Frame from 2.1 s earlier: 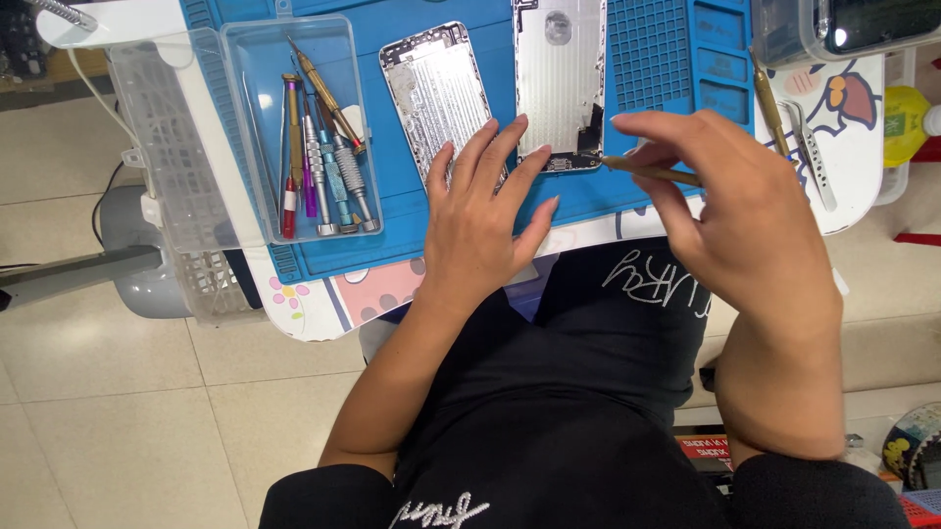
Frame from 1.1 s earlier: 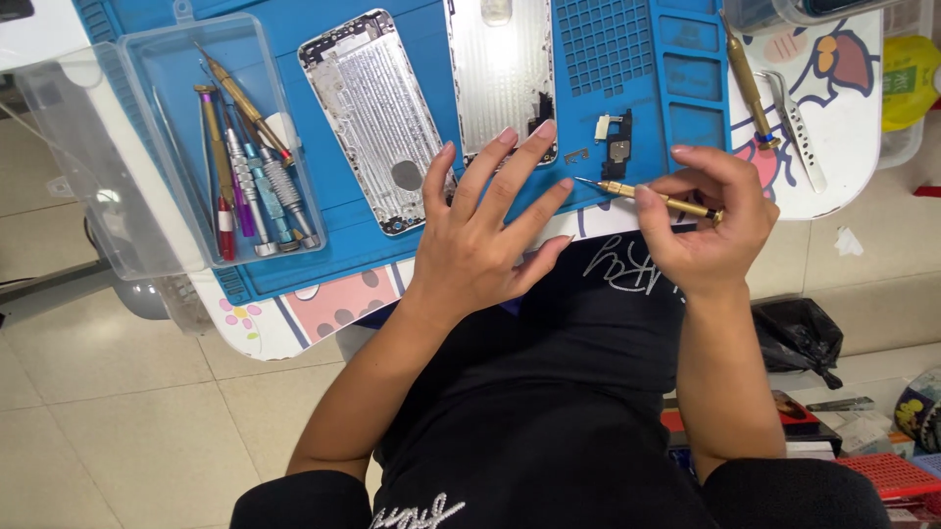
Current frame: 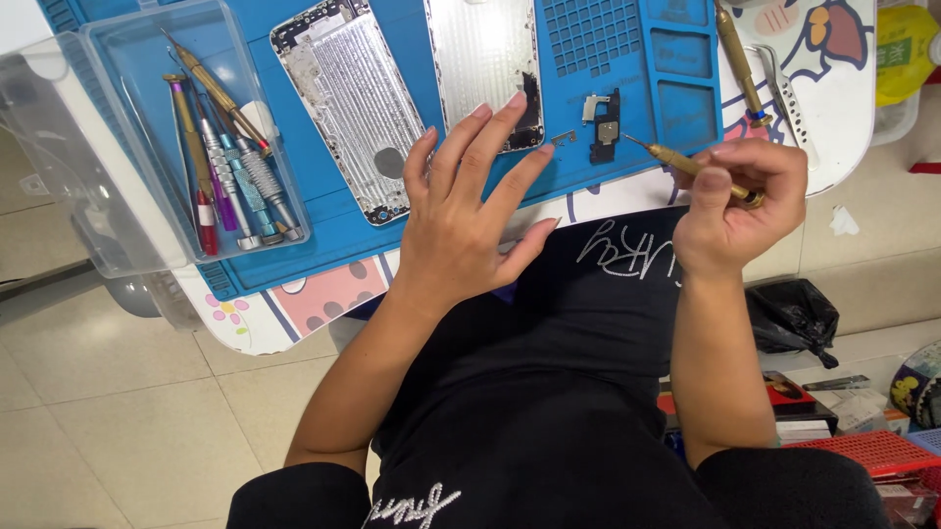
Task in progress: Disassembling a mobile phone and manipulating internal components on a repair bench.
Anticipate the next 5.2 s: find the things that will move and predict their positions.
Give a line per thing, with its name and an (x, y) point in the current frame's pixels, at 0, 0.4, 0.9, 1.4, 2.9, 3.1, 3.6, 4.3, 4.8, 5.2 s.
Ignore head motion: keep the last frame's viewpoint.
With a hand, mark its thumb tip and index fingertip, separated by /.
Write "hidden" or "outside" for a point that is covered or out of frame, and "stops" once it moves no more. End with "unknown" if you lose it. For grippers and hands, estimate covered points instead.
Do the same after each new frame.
gold precision screwdriver: (694, 169) (665, 138) (563, 138) (553, 143) hidden (485, 140) (494, 134) (508, 129) (525, 147) (598, 148)
left hand: (554, 222)/(545, 155) (534, 183)/(466, 96) (523, 181)/(465, 91) (523, 179)/(469, 91) (516, 184)/(472, 108) (513, 181)/(467, 96) (512, 184)/(468, 104) (512, 181)/(470, 96) (517, 183)/(475, 99) (519, 181)/(488, 109)
right hand: (708, 175)/(726, 157) (679, 145)/(685, 142) (581, 146)/(567, 124) (563, 149)/(557, 132) (462, 143)/(489, 120) (493, 132)/(491, 109) (487, 156)/(474, 94) (483, 152)/(489, 98) (516, 157)/(494, 122) (587, 152)/(595, 117)

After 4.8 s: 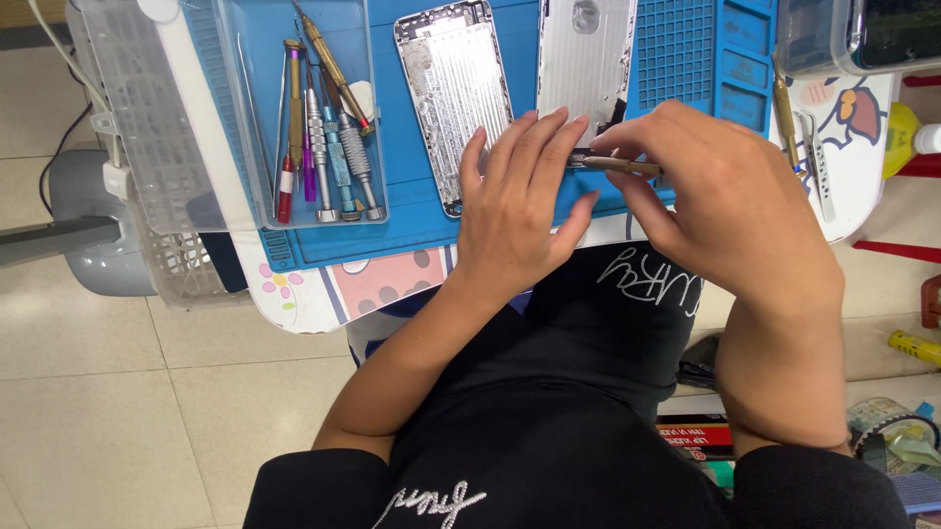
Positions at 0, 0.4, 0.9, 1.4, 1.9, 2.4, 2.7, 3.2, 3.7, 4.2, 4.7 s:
gold precision screwdriver: (632, 168) (686, 178) (706, 203) (697, 207) (696, 206) (703, 210) (705, 207) (696, 209) (719, 189) (659, 162) (655, 167)
left hand: (590, 200)/(578, 120) (593, 198)/(585, 130) (613, 244)/(616, 203) (611, 248)/(616, 197) (612, 252)/(629, 186) (611, 247)/(622, 190) (602, 247)/(615, 190) (581, 223)/(573, 132) (578, 206)/(570, 123) (583, 195)/(570, 107) (584, 194)/(567, 106)
right hand: (617, 176)/(612, 142) (672, 180)/(691, 152) (694, 192)/(725, 182) (687, 194)/(721, 182) (683, 193)/(715, 182) (697, 194)/(729, 183) (700, 194)/(733, 183) (697, 194)/(726, 186) (714, 190)/(728, 191) (682, 170)/(655, 156) (665, 174)/(640, 164)

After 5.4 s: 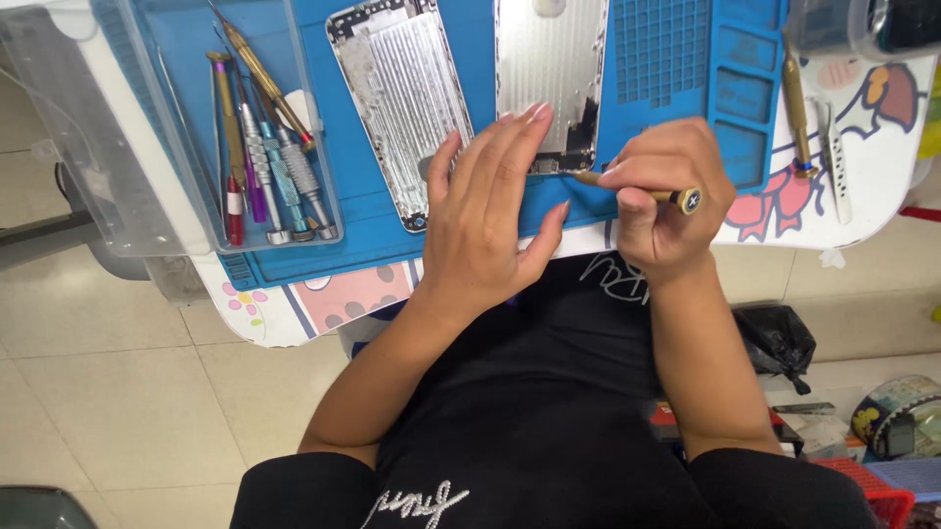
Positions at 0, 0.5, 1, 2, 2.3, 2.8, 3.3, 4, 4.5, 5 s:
gold precision screwdriver: (629, 187) (633, 180) (646, 178) (648, 189) (606, 170) (607, 180) (607, 189) (593, 203) (764, 207) (692, 208)
silver phone housing with black flex cable: (548, 65) (561, 31) (553, 32) (537, 56) (544, 65) stops
left hand: (561, 207)/(540, 113) (561, 193)/(545, 105) (571, 196)/(569, 106) (563, 207)/(550, 127) (563, 204)/(545, 121) (563, 202)/(550, 123) (561, 207)/(549, 130) (557, 212)/(546, 134) (559, 212)/(550, 140) (592, 251)/(597, 192)
right hand: (617, 190)/(616, 171) (615, 181)/(615, 167) (621, 174)/(625, 162) (617, 194)/(641, 179) (610, 172)/(631, 162) (609, 193)/(582, 160) (593, 199)/(589, 174) (598, 209)/(577, 172) (737, 209)/(813, 177) (679, 196)/(735, 176)

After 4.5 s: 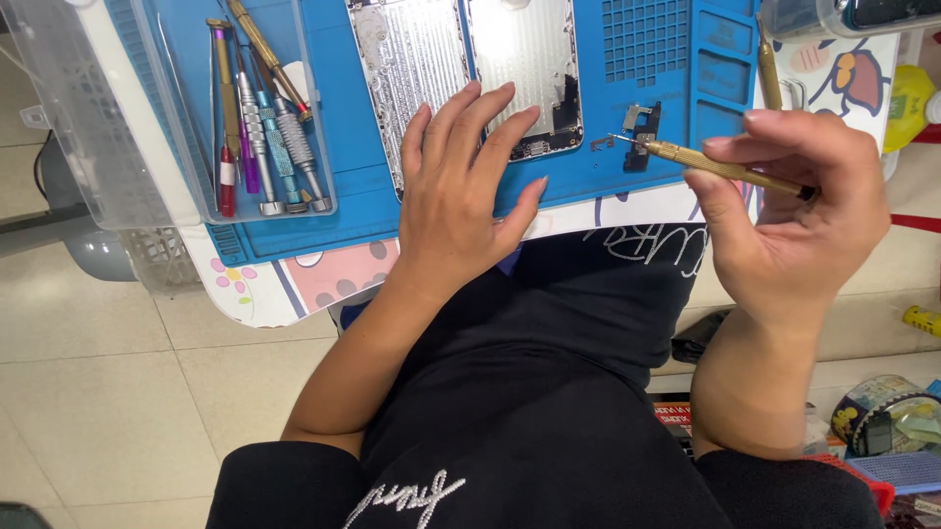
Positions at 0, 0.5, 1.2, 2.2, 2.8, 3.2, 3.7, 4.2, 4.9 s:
gold precision screwdriver: (720, 168) (660, 184) (653, 188) (648, 159) (595, 160) (590, 153) (556, 130) hidden hidden
left hand: (539, 185)/(531, 112) (570, 223)/(574, 162) (563, 229)/(571, 177) (551, 188)/(526, 101) (553, 188)/(527, 101) (553, 188)/(532, 102) (546, 186)/(525, 99) (545, 189)/(528, 106) (548, 190)/(527, 107)
right hand: (697, 172)/(759, 136) (648, 175)/(696, 152) (640, 180)/(688, 149) (651, 159)/(654, 146) (600, 163)/(593, 151) (573, 146)/(578, 148) (550, 146)/(563, 128) (544, 176)/(515, 123) (565, 178)/(507, 146)

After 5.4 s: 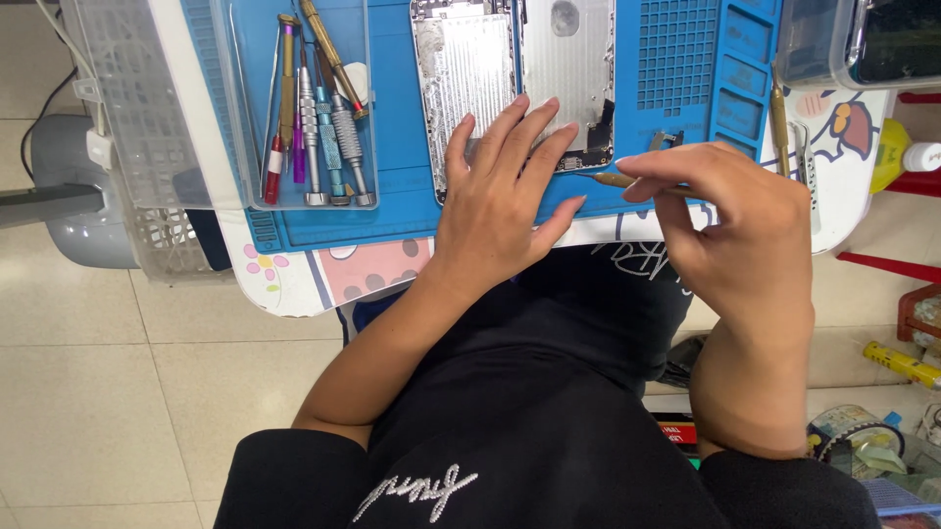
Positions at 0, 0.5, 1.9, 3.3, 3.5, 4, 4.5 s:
gold precision screwdriver: (647, 185) (716, 185) (635, 189) hidden hidden (634, 172) (678, 174)
right hand: (656, 184)/(628, 152) (706, 204)/(748, 167) (646, 194)/(627, 177) (579, 186)/(577, 162) (583, 177)/(582, 159) (623, 186)/(603, 132) (680, 168)/(679, 167)

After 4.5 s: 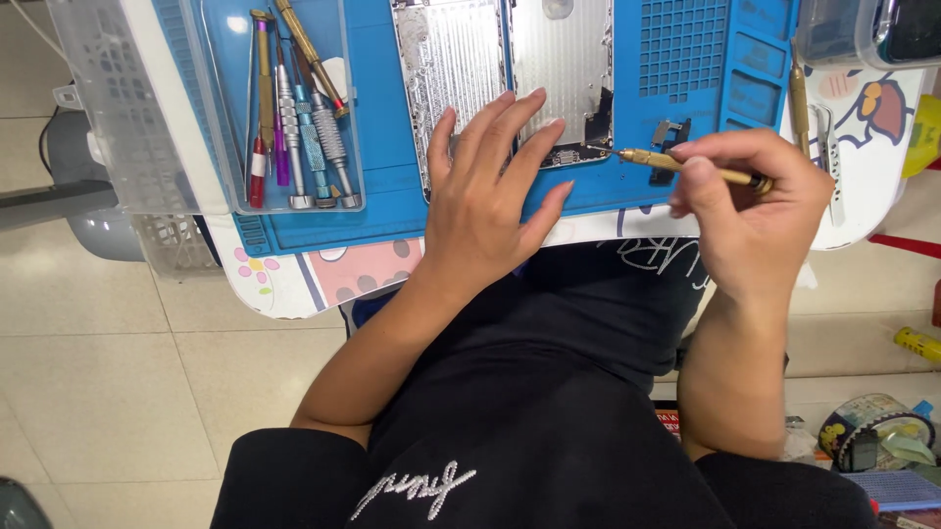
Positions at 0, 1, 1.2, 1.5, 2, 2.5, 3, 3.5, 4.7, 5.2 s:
gold precision screwdriver: (687, 168) (632, 185) (631, 188) (630, 189) (652, 188) (662, 184) (715, 174) (708, 182) (698, 187) (678, 188)
left hand: (567, 191)/(558, 128) (565, 188)/(557, 125) (564, 189)/(557, 126) (565, 191)/(558, 129) (568, 188)/(560, 139) (570, 187)/(566, 173) (576, 201)/(566, 199) (585, 198)/(582, 194) (582, 229)/(593, 181) (560, 213)/(544, 139)
right hand: (688, 161)/(687, 159) (635, 187)/(625, 171) (631, 191)/(627, 175) (628, 195)/(624, 176) (669, 197)/(657, 172) (689, 183)/(665, 171) (766, 172)/(721, 170) (754, 181)/(716, 169) (736, 186)/(707, 173) (709, 190)/(683, 171)

